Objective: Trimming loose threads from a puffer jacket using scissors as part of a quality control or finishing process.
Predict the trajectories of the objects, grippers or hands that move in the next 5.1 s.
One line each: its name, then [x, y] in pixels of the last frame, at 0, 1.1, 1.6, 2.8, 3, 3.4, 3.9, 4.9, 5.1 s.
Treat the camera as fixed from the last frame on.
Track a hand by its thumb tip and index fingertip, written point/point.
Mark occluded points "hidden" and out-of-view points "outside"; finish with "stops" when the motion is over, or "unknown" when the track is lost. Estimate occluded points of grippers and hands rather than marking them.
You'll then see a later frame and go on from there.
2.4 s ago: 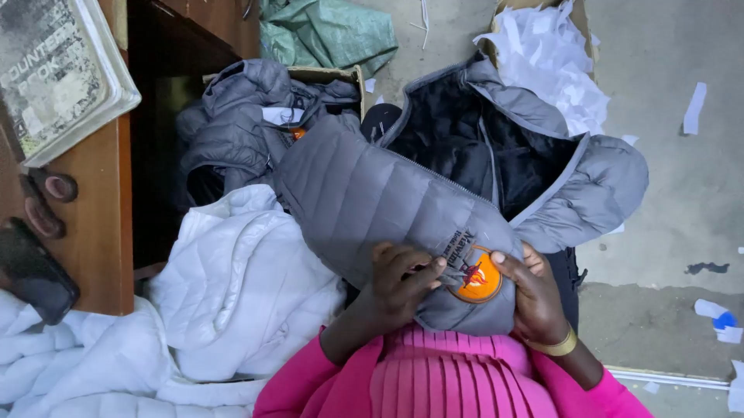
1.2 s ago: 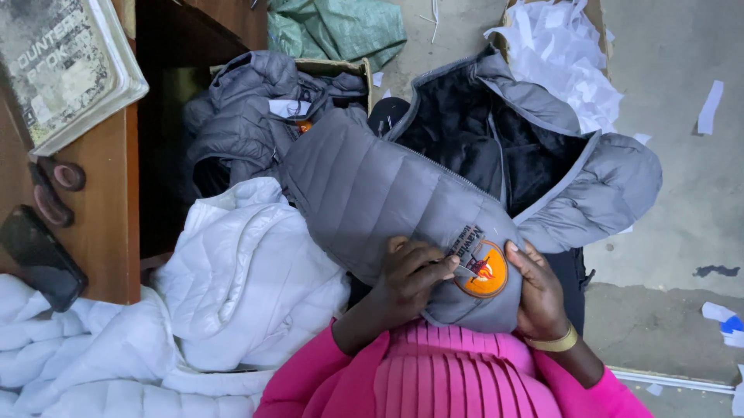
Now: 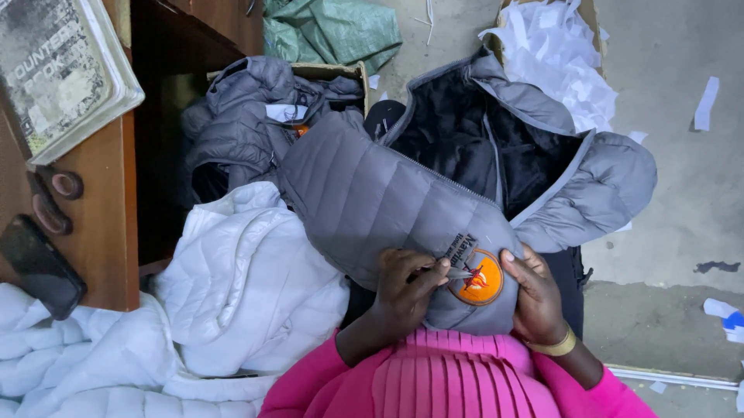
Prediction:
left hand: [447, 272]/[452, 261] [447, 284]/[456, 276] [443, 278]/[452, 271] [443, 273]/[454, 260] [450, 275]/[456, 261] [444, 275]/[453, 262] [440, 272]/[448, 266] [444, 274]/[452, 262] [442, 273]/[452, 262]

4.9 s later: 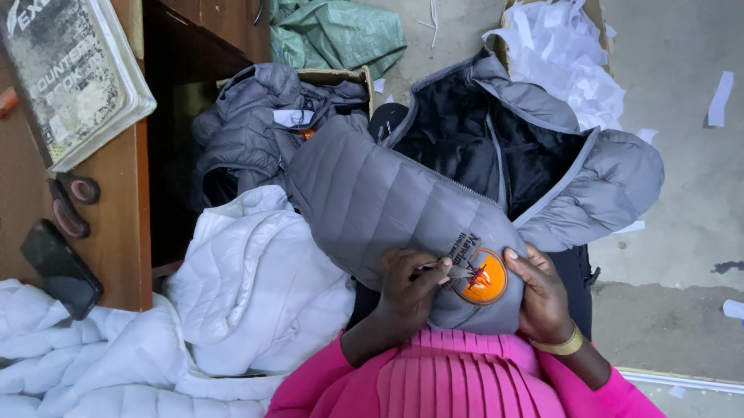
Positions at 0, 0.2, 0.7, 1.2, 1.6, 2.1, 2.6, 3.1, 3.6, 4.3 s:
small pink-handled thread snips: [453, 272] [453, 273] [454, 274] [454, 282] [452, 296] [450, 294] [449, 292] [447, 291] stops
left hand: [445, 273]/[452, 261] [443, 273]/[452, 261] [444, 270]/[454, 258] [447, 289]/[449, 276] [452, 310]/[448, 291] [450, 306]/[445, 295] [451, 303]/[443, 291] [448, 303]/[439, 302] [450, 302]/[441, 294] [444, 302]/[435, 285]
right hand: [505, 251]/[501, 248] [502, 252]/[496, 248] [507, 248]/[501, 247] [510, 248]/[499, 239] [511, 242]/[494, 236] [515, 240]/[490, 238] [477, 279]/[488, 230] [470, 286]/[481, 222] [476, 287]/[476, 227] [475, 279]/[477, 229]

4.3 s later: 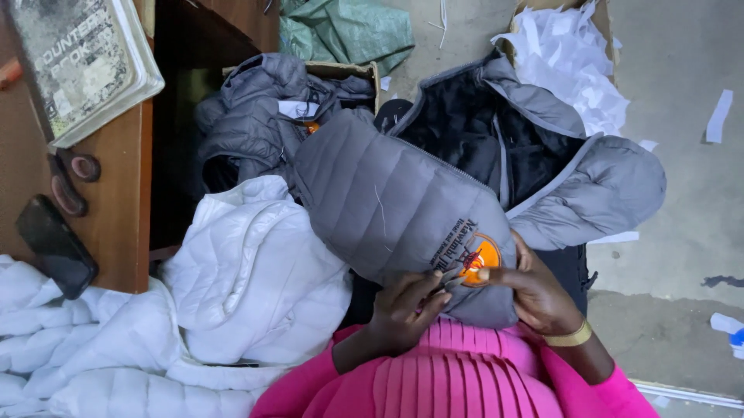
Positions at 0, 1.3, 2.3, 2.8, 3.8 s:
small pink-handled thread snips: [446, 281] [463, 268] [463, 258] [466, 264] [441, 241]
left hand: [445, 296]/[438, 279] [460, 279]/[472, 266] [462, 269]/[472, 260] [466, 269]/[473, 267] [439, 255]/[445, 231]
right hand: [477, 276]/[481, 226] [488, 251]/[493, 250] [484, 252]/[491, 253] [487, 252]/[494, 254] [493, 277]/[481, 240]

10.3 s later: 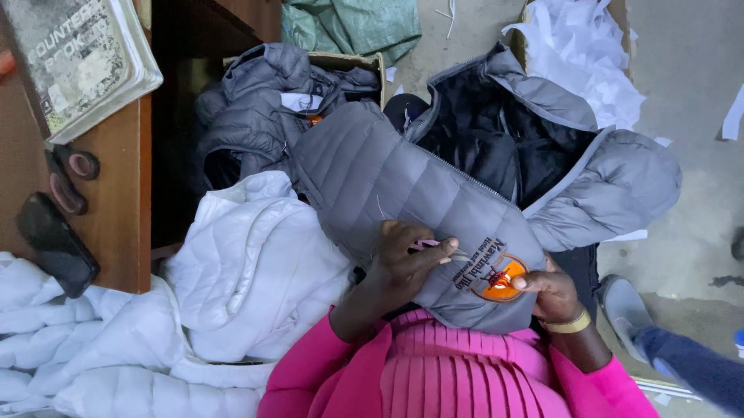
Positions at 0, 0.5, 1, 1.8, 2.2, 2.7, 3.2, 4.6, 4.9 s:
small pink-handled thread snips: [449, 250] [443, 248] [450, 263] [453, 265] [453, 260] [436, 275] [435, 290] [442, 281] [443, 282]
left hand: [446, 256]/[457, 246] [451, 249]/[454, 251] [451, 274]/[460, 255] [449, 272]/[458, 265] [451, 268]/[460, 257] [441, 281]/[442, 260] [436, 293]/[433, 275] [439, 284]/[431, 273] [438, 281]/[434, 277]
right hand: [511, 284]/[498, 248] [512, 286]/[500, 251] [527, 270]/[513, 231] [535, 268]/[522, 231] [529, 264]/[518, 234] [537, 260]/[521, 243] [540, 268]/[511, 246] [534, 271]/[506, 245] [532, 274]/[506, 242]

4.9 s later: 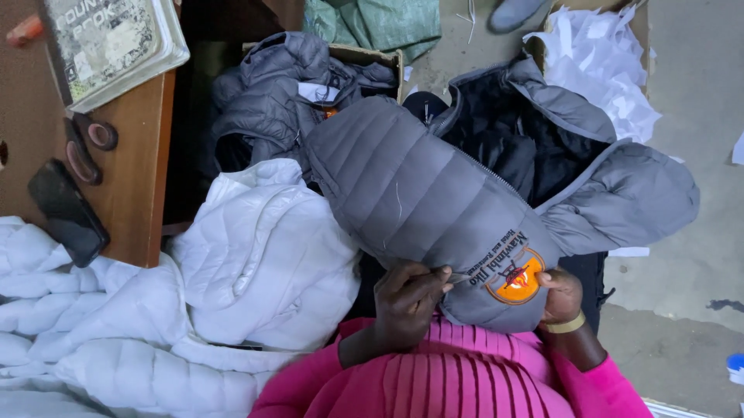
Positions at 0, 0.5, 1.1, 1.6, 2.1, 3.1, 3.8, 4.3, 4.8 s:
small pink-handled thread snips: [455, 278] [449, 275] [478, 269] [481, 265] [484, 261] [492, 260] [498, 256] [496, 261] [500, 256]
left hand: [449, 276]/[446, 271] [449, 277]/[443, 257] [472, 280]/[472, 256] [496, 362]/[532, 352] [474, 272]/[487, 234] [487, 277]/[497, 243] [484, 264]/[495, 243] [490, 273]/[497, 246] [481, 264]/[498, 245]
right hand: [539, 278]/[515, 245] [511, 288]/[498, 262] [506, 292]/[497, 267] [506, 290]/[496, 255] [529, 263]/[507, 247] [529, 260]/[513, 252] stops

